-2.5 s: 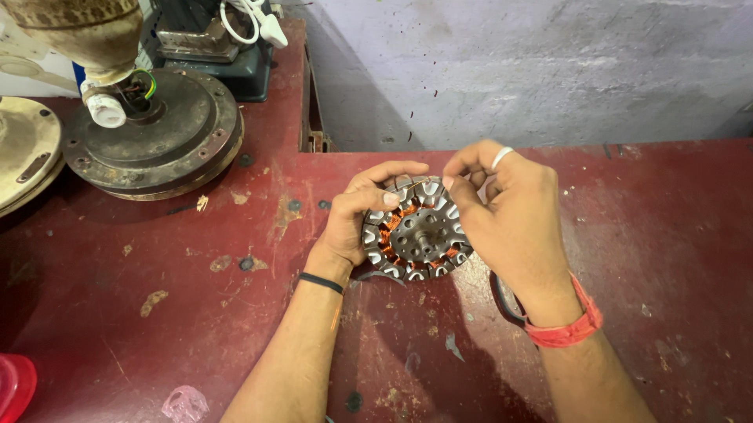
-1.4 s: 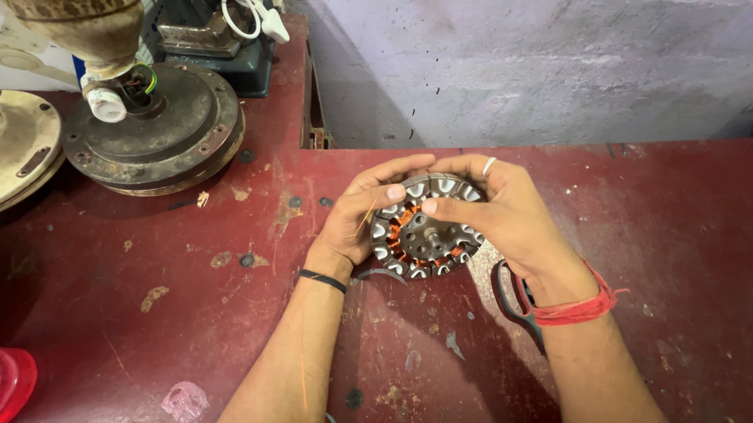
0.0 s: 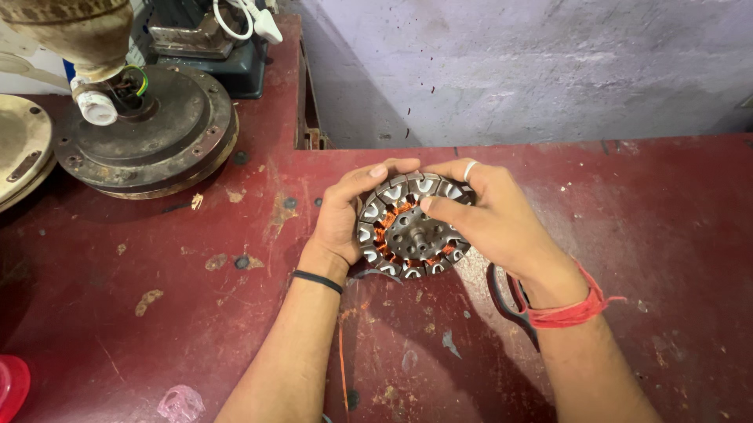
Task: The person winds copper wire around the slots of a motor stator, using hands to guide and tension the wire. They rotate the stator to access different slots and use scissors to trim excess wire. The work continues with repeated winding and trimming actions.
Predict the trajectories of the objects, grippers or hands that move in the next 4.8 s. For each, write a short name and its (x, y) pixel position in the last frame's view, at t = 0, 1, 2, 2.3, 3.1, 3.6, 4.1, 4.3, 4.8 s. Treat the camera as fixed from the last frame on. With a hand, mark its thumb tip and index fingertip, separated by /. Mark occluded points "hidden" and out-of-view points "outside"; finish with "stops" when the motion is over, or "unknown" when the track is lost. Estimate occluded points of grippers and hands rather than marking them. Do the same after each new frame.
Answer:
thin copper wire strand: (341, 335) (421, 299) (373, 271) (377, 274) (370, 334) stops
left hand: (381, 168)/(412, 165) (386, 167)/(411, 173) (387, 170)/(413, 180) (387, 170)/(413, 180) (393, 168)/(393, 188) (393, 169)/(394, 190) (392, 168)/(385, 191) (392, 170)/(389, 193) (390, 171)/(408, 169)
right hand: (428, 202)/(420, 181) (411, 250)/(392, 216) (314, 409)/(299, 383) (311, 422)/(290, 395) (428, 209)/(426, 162) (424, 204)/(418, 175) (425, 210)/(414, 172) (435, 208)/(424, 171) (432, 203)/(429, 160)

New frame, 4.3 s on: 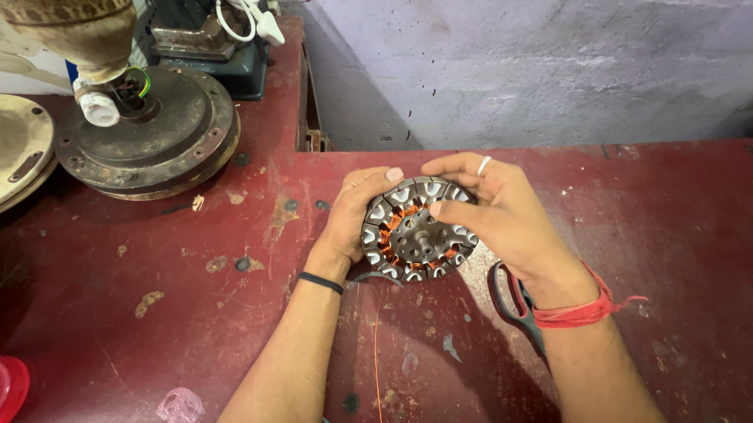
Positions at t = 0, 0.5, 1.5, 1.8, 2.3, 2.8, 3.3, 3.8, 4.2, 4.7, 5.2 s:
thin copper wire strand: (375, 335) (371, 338) (483, 235) (469, 225) (435, 285) (427, 289) (428, 294) (441, 306) (460, 298) (420, 228) (417, 258)
left hand: (394, 172)/(390, 195) (392, 173)/(410, 171) (392, 174)/(416, 170) (392, 173)/(416, 168) (396, 176)/(418, 167) (395, 177)/(417, 164) (387, 178)/(418, 151) (385, 178)/(420, 164) (386, 173)/(412, 176) stops
right hand: (437, 211)/(426, 174) (434, 206)/(431, 162) (506, 235)/(503, 235) (484, 176)/(476, 162) (453, 191)/(438, 145) (432, 201)/(432, 144) (414, 209)/(412, 169) (396, 220)/(418, 175) (438, 218)/(440, 192) (420, 249)/(435, 245) (433, 284)/(437, 285)

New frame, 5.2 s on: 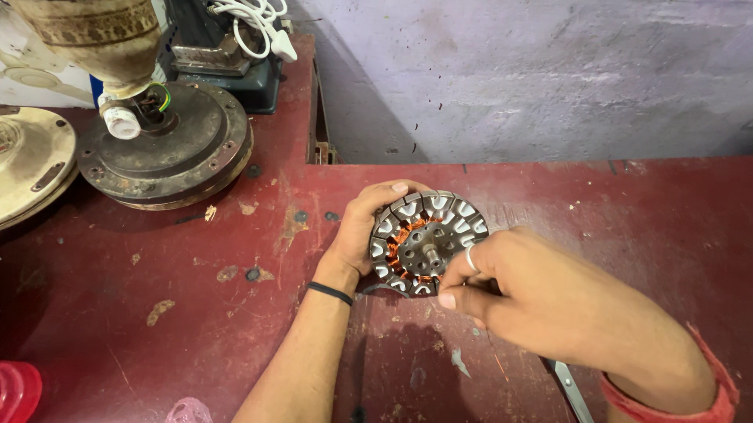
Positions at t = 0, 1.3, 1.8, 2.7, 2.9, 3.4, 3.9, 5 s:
thin copper wire strand: (432, 273) hidden hidden (390, 346) (388, 347) (389, 347) (390, 348) (394, 338)
left hand: (400, 184)/(429, 193) (403, 188)/(427, 196) (405, 189)/(431, 197) (403, 182)/(424, 193) (402, 186)/(411, 188) (404, 185)/(411, 196) (406, 188)/(416, 195) (408, 189)/(425, 186)

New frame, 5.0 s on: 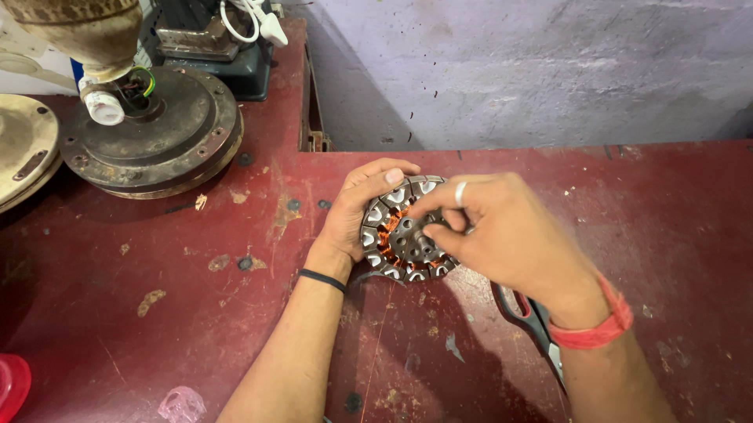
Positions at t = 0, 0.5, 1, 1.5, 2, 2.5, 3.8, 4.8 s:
thin copper wire strand: (382, 323) (412, 253) (460, 309) (435, 294) (424, 294) (421, 307) (418, 323) (397, 255)
left hand: (396, 174)/(413, 171) (398, 174)/(415, 173) (396, 175)/(416, 173) (397, 174)/(421, 169) (396, 174)/(418, 157) (392, 173)/(417, 156) (384, 167)/(406, 180) (387, 168)/(410, 180)
right hand: (434, 232)/(421, 212) (440, 255)/(441, 249) (488, 198)/(475, 189) (455, 190)/(443, 156) (430, 202)/(428, 157) (408, 213)/(410, 175) (416, 243)/(410, 213) (352, 325)/(383, 335)

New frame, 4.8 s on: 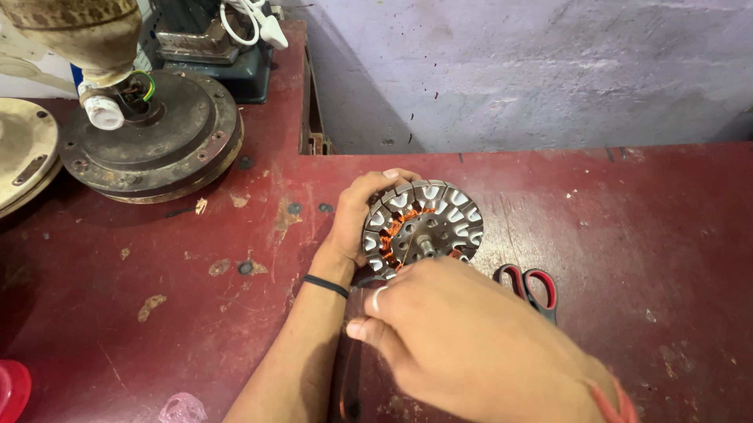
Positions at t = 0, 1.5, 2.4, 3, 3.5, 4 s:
thin copper wire strand: (402, 261) (376, 344) (379, 346) (379, 336) stops
left hand: (391, 172)/(414, 184) (399, 175)/(419, 179) (401, 176)/(420, 182) (397, 176)/(417, 181) (395, 176)/(410, 175) (395, 179)/(412, 168)
right hand: (357, 332)/(388, 342) (445, 191)/(445, 155) (438, 208)/(450, 173) (443, 207)/(447, 174) (438, 208)/(451, 179) (437, 206)/(451, 181)

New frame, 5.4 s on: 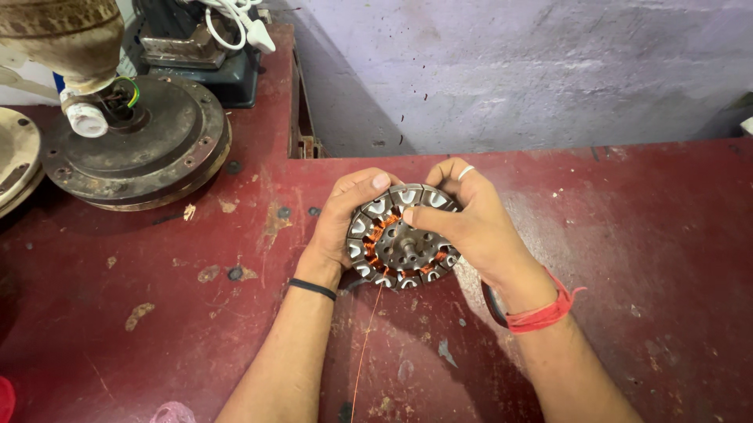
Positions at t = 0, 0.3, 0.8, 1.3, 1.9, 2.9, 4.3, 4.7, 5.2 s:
thin copper wire strand: (367, 335) (368, 337) (341, 347) (369, 284) (379, 243) (387, 305) (423, 305) (424, 308) (459, 261)
right hand: (410, 213)/(426, 187) (417, 239)/(408, 212) (372, 267)/(358, 267) (360, 386)/(327, 400) (388, 247)/(386, 234) (419, 254)/(393, 230) (437, 197)/(428, 187) (428, 192)/(421, 178) (468, 259)/(463, 250)

